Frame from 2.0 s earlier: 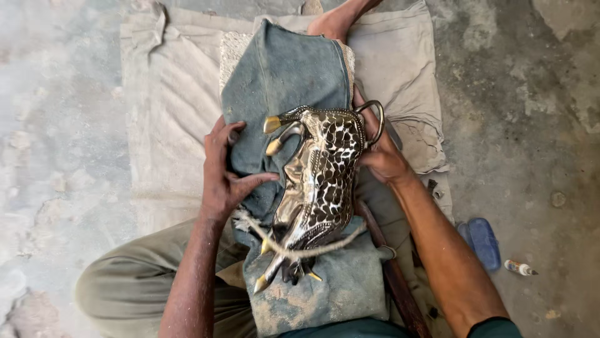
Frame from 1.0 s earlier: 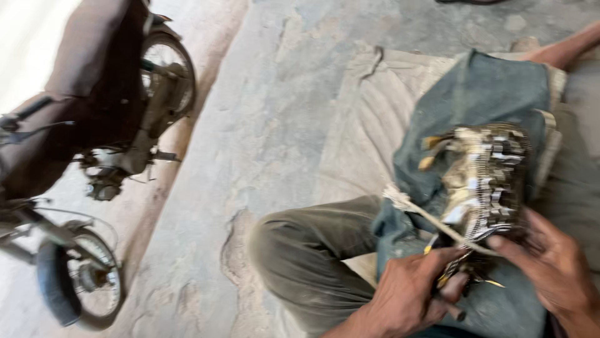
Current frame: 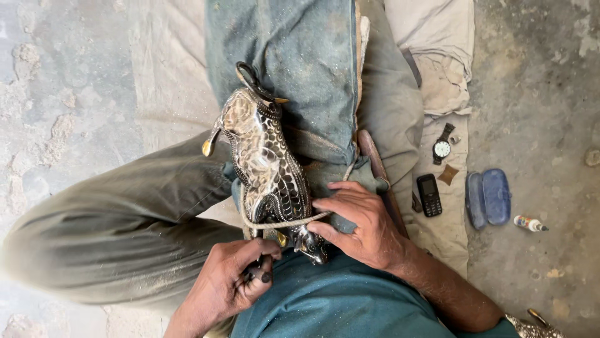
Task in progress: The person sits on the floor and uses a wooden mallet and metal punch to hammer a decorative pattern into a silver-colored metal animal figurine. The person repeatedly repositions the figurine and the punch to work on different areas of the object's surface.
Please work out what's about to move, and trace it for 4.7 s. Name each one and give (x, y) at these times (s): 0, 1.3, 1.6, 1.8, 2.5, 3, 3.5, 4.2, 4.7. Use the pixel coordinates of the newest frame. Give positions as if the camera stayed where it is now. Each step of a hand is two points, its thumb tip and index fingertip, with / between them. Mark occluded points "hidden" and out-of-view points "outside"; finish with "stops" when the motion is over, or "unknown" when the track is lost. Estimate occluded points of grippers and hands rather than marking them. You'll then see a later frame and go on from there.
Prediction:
engraved silver cow figurine: (267, 169) (240, 158) (199, 100) stops
wooden mallet stick: (382, 183) (382, 183) (382, 183) (382, 183) (382, 183) (349, 173) (418, 150) (431, 129) (387, 158)
metal punch: (261, 269) (219, 232) (199, 215) (176, 211) (157, 180) (130, 129) (238, 126) (268, 147) (269, 152)
loop of rope: (286, 223) (275, 210) (280, 196) stops
left hand: (277, 271)/(274, 252) (254, 222)/(228, 212) (211, 219)/(202, 203) (175, 229)/(171, 203) (153, 195)/(150, 178) (136, 142)/(139, 132) (231, 157)/(241, 125) (246, 171)/(270, 135) (239, 174)/(270, 139)
right hand: (314, 229)/(315, 203) (299, 231)/(302, 192) (330, 192)/(335, 160) (357, 199)/(363, 163) (284, 303)/(265, 264) (343, 201)/(350, 151) (361, 205)/(374, 165) (388, 176)/(390, 143) (393, 177)/(399, 150)

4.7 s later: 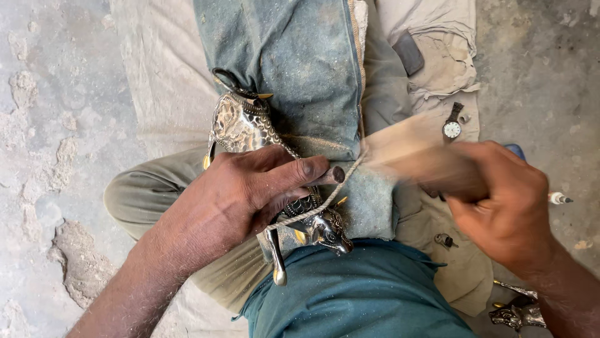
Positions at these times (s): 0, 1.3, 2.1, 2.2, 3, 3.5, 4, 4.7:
wooden mallet stick: (436, 164) (438, 160) (472, 145) (404, 165) (418, 160) (430, 161) (481, 151) (406, 168)
metal punch: (326, 177) (324, 173) (320, 165) (313, 169) (327, 163) (327, 165) (327, 165) (313, 168)
left hand: (296, 203)/(326, 164) (287, 198)/(324, 161) (287, 188)/(325, 156) (284, 190)/(327, 155) (285, 189)/(338, 152) (294, 189)/(334, 153) (292, 189)/(332, 149) (299, 187)/(327, 152)
right hand: (447, 184)/(454, 157) (437, 184)/(443, 151) (429, 179)/(442, 146) (429, 176)/(439, 146) (430, 173)/(441, 150) (433, 178)/(441, 154) (426, 183)/(442, 147) (421, 181)/(433, 151)

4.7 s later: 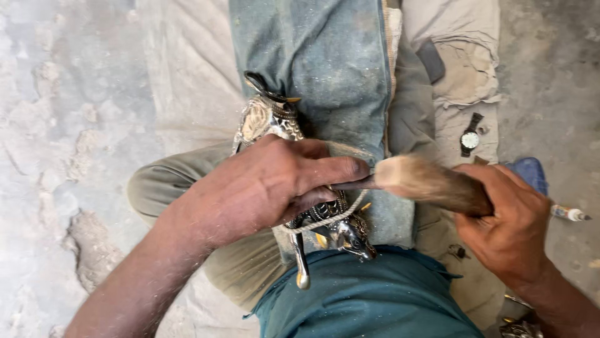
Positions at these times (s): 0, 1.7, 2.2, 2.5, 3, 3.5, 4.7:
wooden mallet stick: (433, 184) (420, 210) (397, 202) (393, 197) (524, 227) (524, 162) (473, 186)
metal punch: (354, 184) hidden hidden hidden (280, 161) (389, 170) (406, 180)
right hand: (446, 197)/(460, 169) (409, 200)/(419, 202) (402, 191)/(413, 180) (397, 190)/(411, 170) (408, 210)/(425, 190) (450, 221)/(466, 194) (472, 199)/(483, 176)

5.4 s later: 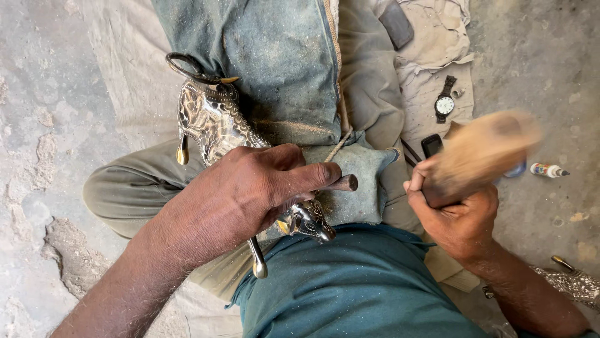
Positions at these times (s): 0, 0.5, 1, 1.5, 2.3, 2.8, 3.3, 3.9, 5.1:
wooden mallet stick: (476, 157) (398, 168) (507, 135) (402, 165) (386, 156) (461, 135) (410, 164) (415, 158) (414, 148)
metal punch: (339, 184) (337, 184) (336, 180) (334, 179) (332, 176) (332, 174) (327, 177) (325, 174) (320, 166)
left hand: (289, 197)/(337, 171) (303, 196)/(342, 170) (305, 194)/(337, 170) (305, 194)/(336, 167) (307, 189)/(344, 161) (305, 193)/(337, 164) (303, 192)/(326, 166) (306, 196)/(329, 166) (300, 190)/(335, 155)
right hand: (416, 185)/(423, 165) (415, 184)/(426, 165) (416, 180)/(427, 167) (410, 176)/(422, 169) (403, 177)/(415, 156) (406, 175)/(418, 153) (418, 178)/(430, 160) (420, 179)/(433, 157) (418, 177)/(429, 154)

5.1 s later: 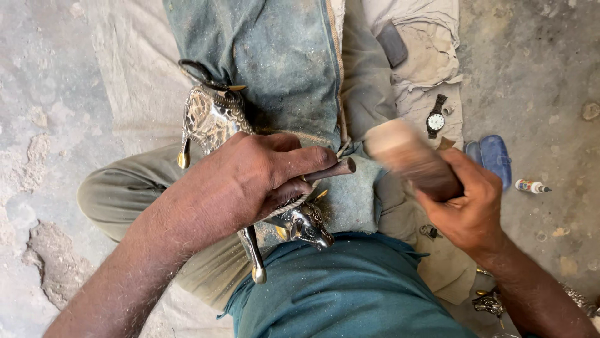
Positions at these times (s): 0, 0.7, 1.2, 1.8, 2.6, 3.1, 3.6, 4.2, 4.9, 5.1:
wooden mallet stick: (412, 160) (460, 137) (405, 153) (396, 154) (401, 155) (453, 137) (412, 147) (419, 142) (402, 145) (400, 145)
metal punch: (332, 170) (333, 164) (331, 162) (330, 162) (320, 157) (321, 157) (325, 152) (324, 150) stops
left hand: (313, 192)/(345, 160) (312, 185)/(340, 153) (308, 182)/(336, 144) (308, 183)/(338, 144) (303, 178)/(326, 146) (306, 172)/(333, 144) (305, 173)/(336, 143) (304, 169)/(332, 139) (300, 176)/(335, 138) (307, 170)/(337, 137)
right hand: (416, 186)/(426, 165) (410, 181)/(422, 159) (411, 181)/(421, 159) (412, 182)/(421, 153) (415, 173)/(425, 155) (413, 174)/(423, 154) (414, 172)/(423, 156) (405, 174)/(416, 155) (403, 174)/(414, 150) (407, 174)/(417, 144)

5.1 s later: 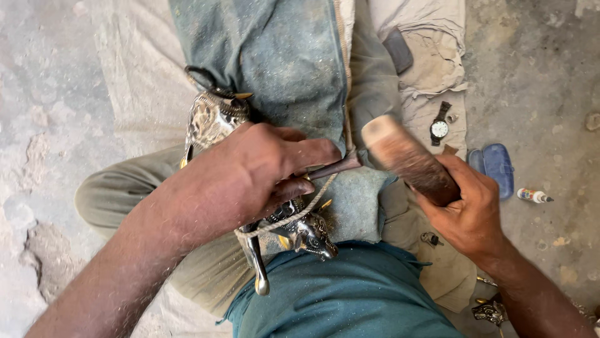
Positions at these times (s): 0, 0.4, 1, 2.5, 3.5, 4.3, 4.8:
engraved silver cow figurine: (219, 120) (219, 120) (219, 120) (219, 120) (251, 178) (283, 165) (291, 171)
wooden mallet stick: (411, 160) (412, 159) (407, 165) (455, 164) (387, 189) stops
metal punch: (336, 167) (337, 168) (332, 168) (219, 233) (168, 163) (220, 257) (231, 197)
loop of rope: (306, 211) (306, 211) (306, 211) (306, 211) (306, 211) (304, 229) (310, 153)
left hand: (320, 190)/(352, 157) (313, 193)/(342, 157) (311, 193)/(340, 156) (249, 209)/(233, 174) (188, 146)/(176, 127) (259, 235)/(252, 201) (270, 169)/(252, 166)
right hand: (416, 188)/(428, 159) (412, 188)/(424, 166) (416, 185)/(434, 160) (412, 198)/(426, 178) (319, 259)/(331, 239) (314, 271)/(329, 233) (317, 267)/(323, 220)

